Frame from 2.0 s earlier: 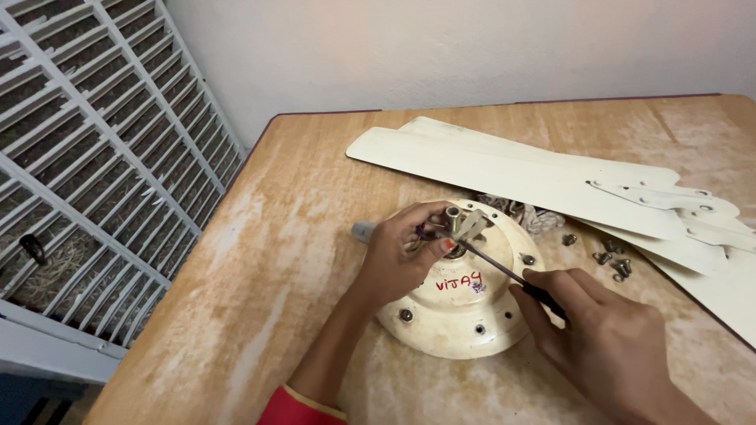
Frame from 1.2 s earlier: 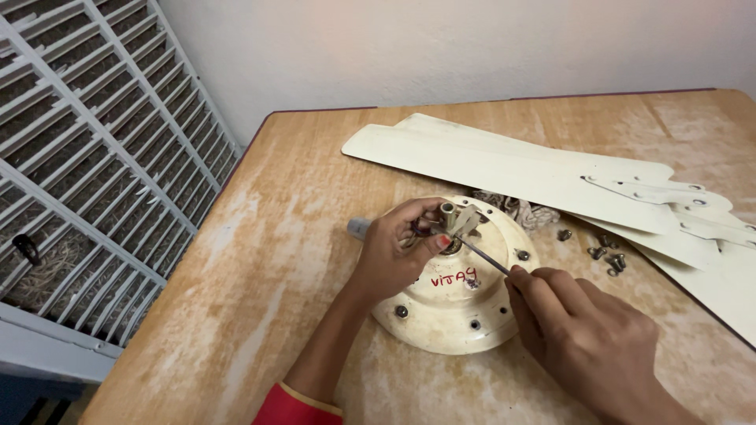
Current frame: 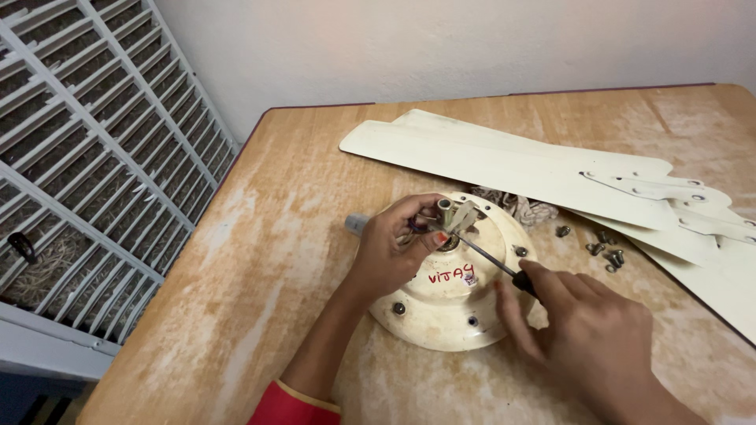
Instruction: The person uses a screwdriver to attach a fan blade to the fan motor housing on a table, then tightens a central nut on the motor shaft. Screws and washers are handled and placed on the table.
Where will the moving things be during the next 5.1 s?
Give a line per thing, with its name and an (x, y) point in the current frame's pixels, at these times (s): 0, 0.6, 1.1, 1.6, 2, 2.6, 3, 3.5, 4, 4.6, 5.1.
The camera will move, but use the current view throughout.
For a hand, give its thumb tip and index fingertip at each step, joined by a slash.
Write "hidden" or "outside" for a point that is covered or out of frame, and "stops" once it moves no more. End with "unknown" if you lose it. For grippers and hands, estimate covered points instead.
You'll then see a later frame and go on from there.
black-handled screwdriver: (512, 274) (515, 274) (512, 263) (519, 267) (522, 260) (512, 282) (538, 252) (525, 258) (522, 259) stops
right hand: (506, 287)/(524, 272) (522, 293)/(530, 267) (536, 283)/(521, 252) (536, 286)/(528, 260) (537, 276)/(530, 251) (533, 272)/(533, 257) (548, 260)/(552, 265) (528, 258)/(533, 280) (525, 256)/(530, 283) (522, 278)/(539, 251) (524, 279)/(537, 252)

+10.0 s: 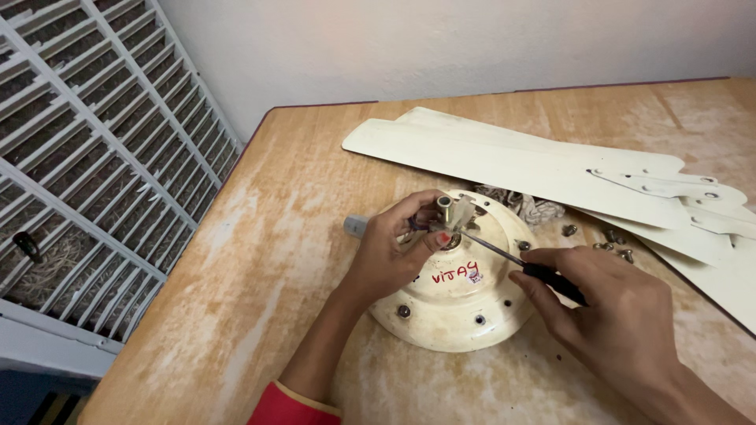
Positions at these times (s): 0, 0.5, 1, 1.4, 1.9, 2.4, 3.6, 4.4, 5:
left hand: (449, 237)/(446, 201) (450, 237)/(447, 200) (449, 237)/(446, 200) (447, 237)/(446, 201) (446, 236)/(443, 196) (447, 236)/(444, 196) (447, 238)/(441, 195) (443, 238)/(437, 198) (441, 235)/(432, 195)
right hand: (523, 281)/(532, 258) (527, 275)/(536, 256) (528, 275)/(544, 263) (543, 282)/(545, 262) (545, 281)/(545, 265) (545, 284)/(542, 258) (543, 278)/(530, 259) (522, 272)/(532, 246) (513, 270)/(517, 248)

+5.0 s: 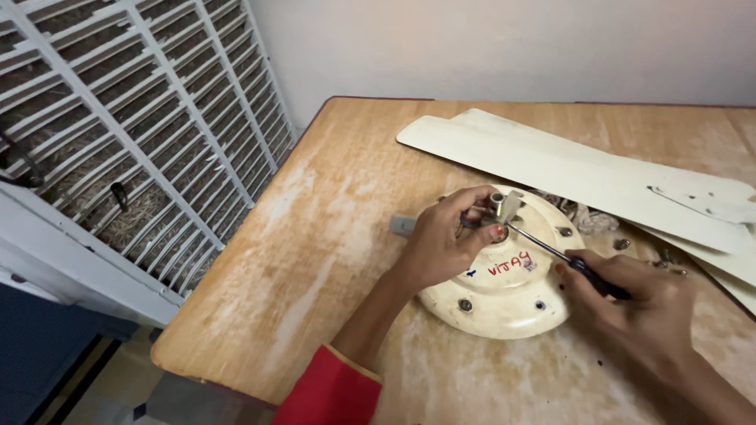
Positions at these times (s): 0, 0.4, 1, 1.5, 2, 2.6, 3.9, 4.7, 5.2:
black-handled screwdriver: (568, 261) (498, 269) (436, 268) (444, 257) (464, 266) (459, 269) (415, 277) (367, 277) (370, 270)
cream round fan motor housing: (500, 262) (436, 271) (379, 273) (373, 280) (377, 282) (381, 280) (363, 283) (312, 292) (303, 286)
left hand: (499, 234)/(494, 194) (431, 242)/(432, 203) (371, 241)/(374, 206) (362, 246)/(370, 211) (367, 245)/(374, 209) (370, 243)/(377, 207) (354, 244)/(357, 219) (294, 248)/(295, 221) (284, 242)/(284, 221)
right hand: (567, 277)/(574, 257) (496, 284)/(502, 260) (436, 283)/(445, 262) (436, 266)/(453, 235) (477, 288)/(481, 263) (471, 291)/(475, 269) (430, 284)/(424, 266) (383, 287)/(384, 266) (383, 286)/(384, 268)

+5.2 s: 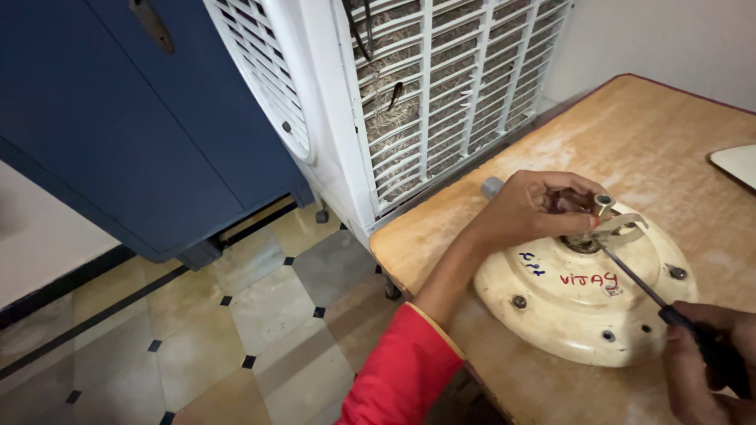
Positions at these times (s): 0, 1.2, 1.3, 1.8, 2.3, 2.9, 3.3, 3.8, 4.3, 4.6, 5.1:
black-handled screwdriver: (664, 307) (664, 306) (663, 305) (677, 294) (678, 302) (682, 307) (708, 313) (691, 305) (691, 301) (704, 308) outside
cream round fan motor housing: (582, 277) (592, 282) (591, 281) (593, 279) (594, 280) (593, 282) (593, 284) (594, 281) (594, 280) (609, 287) (700, 331)
left hand: (593, 225)/(602, 203) (602, 229)/(606, 215) (604, 229)/(605, 215) (602, 227)/(606, 213) (606, 227)/(609, 213) (613, 232)/(613, 219) (605, 232)/(612, 215) (607, 229)/(615, 211) (615, 228)/(622, 211) (631, 232)/(636, 217) (738, 276)/(742, 259)
right hand: (674, 335)/(686, 317) (670, 328)/(681, 313) (663, 322)/(673, 311) (680, 325)/(678, 297) (680, 325)/(687, 298) (685, 323)/(701, 306) (718, 325)/(729, 317) (697, 322)/(708, 312) (693, 317)/(703, 299) (703, 324)/(718, 299) outside

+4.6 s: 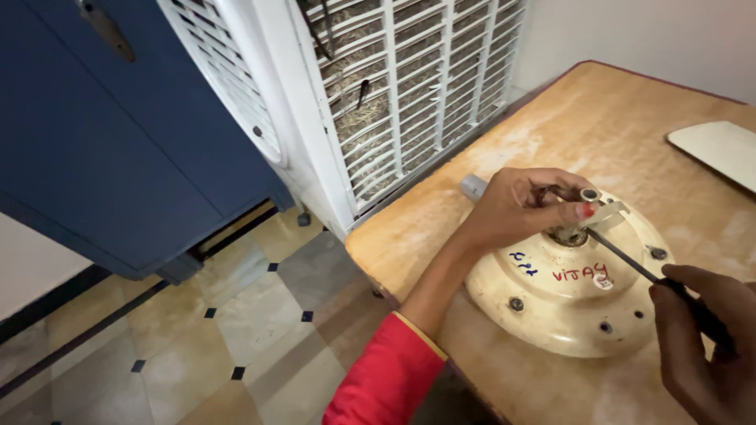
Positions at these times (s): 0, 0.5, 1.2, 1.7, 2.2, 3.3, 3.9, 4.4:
black-handled screwdriver: (659, 282) outside outside outside outside outside outside outside
cream round fan motor housing: (571, 269) (658, 304) outside outside outside stops
left hand: (587, 213)/(591, 198) (689, 248)/(691, 230) outside outside outside outside outside outside
right hand: (659, 298)/(671, 272) (755, 355)/outside outside outside outside outside outside outside

